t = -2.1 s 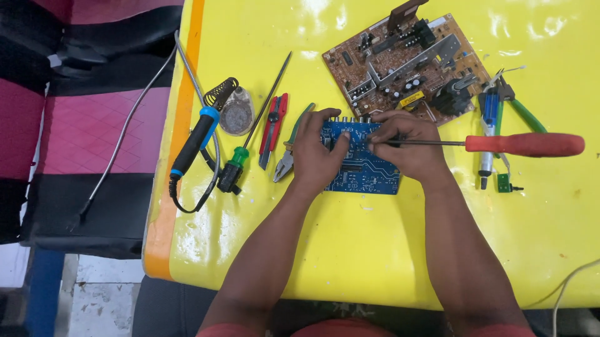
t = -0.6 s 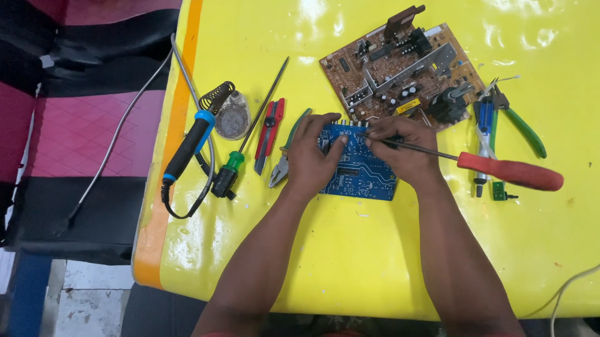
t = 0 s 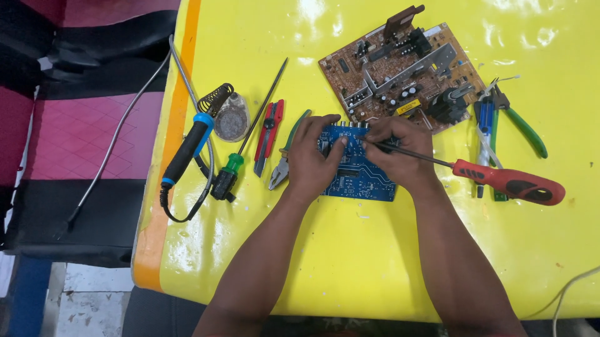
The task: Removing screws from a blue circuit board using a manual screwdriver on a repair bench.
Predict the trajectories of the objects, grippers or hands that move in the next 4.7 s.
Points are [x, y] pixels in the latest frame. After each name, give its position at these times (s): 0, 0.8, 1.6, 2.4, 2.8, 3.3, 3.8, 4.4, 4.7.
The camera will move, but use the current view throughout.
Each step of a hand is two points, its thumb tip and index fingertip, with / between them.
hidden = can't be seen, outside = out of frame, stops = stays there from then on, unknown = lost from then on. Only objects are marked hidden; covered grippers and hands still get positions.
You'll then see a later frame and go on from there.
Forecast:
red-handled screwdriver: [461, 168] [460, 166] [460, 167] [456, 174] [453, 177] [452, 179] [462, 167] [462, 168] [466, 162]

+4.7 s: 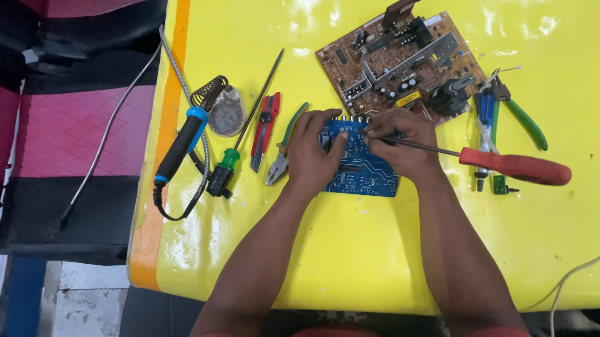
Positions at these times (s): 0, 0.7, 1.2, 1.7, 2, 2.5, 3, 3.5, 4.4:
right hand: [365, 138]/[372, 137] [363, 154]/[369, 152] [367, 148]/[373, 146] stops

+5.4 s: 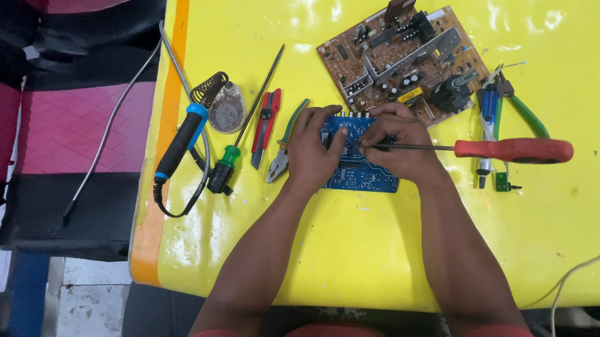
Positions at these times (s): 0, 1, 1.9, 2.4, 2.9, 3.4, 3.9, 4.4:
red-handled screwdriver: [464, 149] [465, 152] [469, 151] [474, 142] [481, 136] [493, 150] [480, 148] [483, 147]
right hand: [362, 148]/[368, 146] [363, 147]/[369, 144] [366, 146]/[371, 144] [368, 146]/[373, 143] [375, 147]/[381, 146] [384, 144]/[389, 141] [378, 146]/[380, 141] [379, 144]/[384, 141]

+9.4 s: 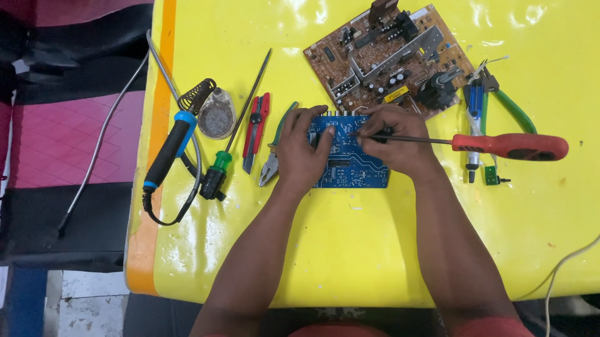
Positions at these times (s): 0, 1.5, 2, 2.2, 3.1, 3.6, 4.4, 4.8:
blue circuit board: [347, 152] [345, 151] [346, 151] [345, 151] [347, 152] [345, 151] [340, 171] [340, 160]
red-handled screwdriver: [461, 142] [453, 146] [453, 150] [452, 149] [455, 148] [452, 162] [454, 165] [439, 163]
left hand: [329, 127]/[323, 106] [328, 127]/[322, 106] [328, 128]/[322, 105] [328, 128]/[321, 105] [329, 127]/[323, 105] [327, 126]/[319, 103] [323, 141]/[333, 122] [311, 142]/[325, 120]
right hand: [359, 139]/[365, 136] [356, 139]/[361, 138] [357, 133]/[362, 133] [358, 129]/[363, 128] [358, 129]/[366, 128] [359, 127]/[368, 124] [356, 126]/[365, 126] [338, 138]/[347, 135]

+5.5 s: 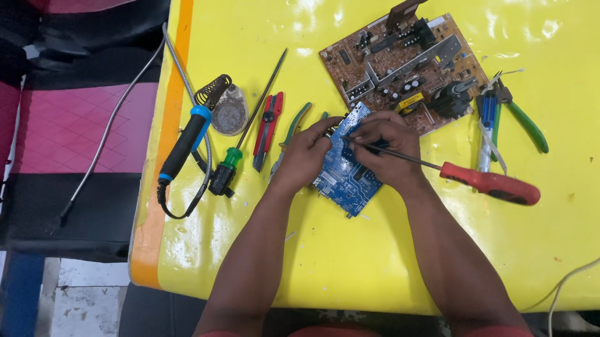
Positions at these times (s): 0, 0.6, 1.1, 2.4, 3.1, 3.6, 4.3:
red-handled screwdriver: [448, 170] [442, 178] [439, 184] [442, 178] [439, 181] [439, 182] [444, 181]

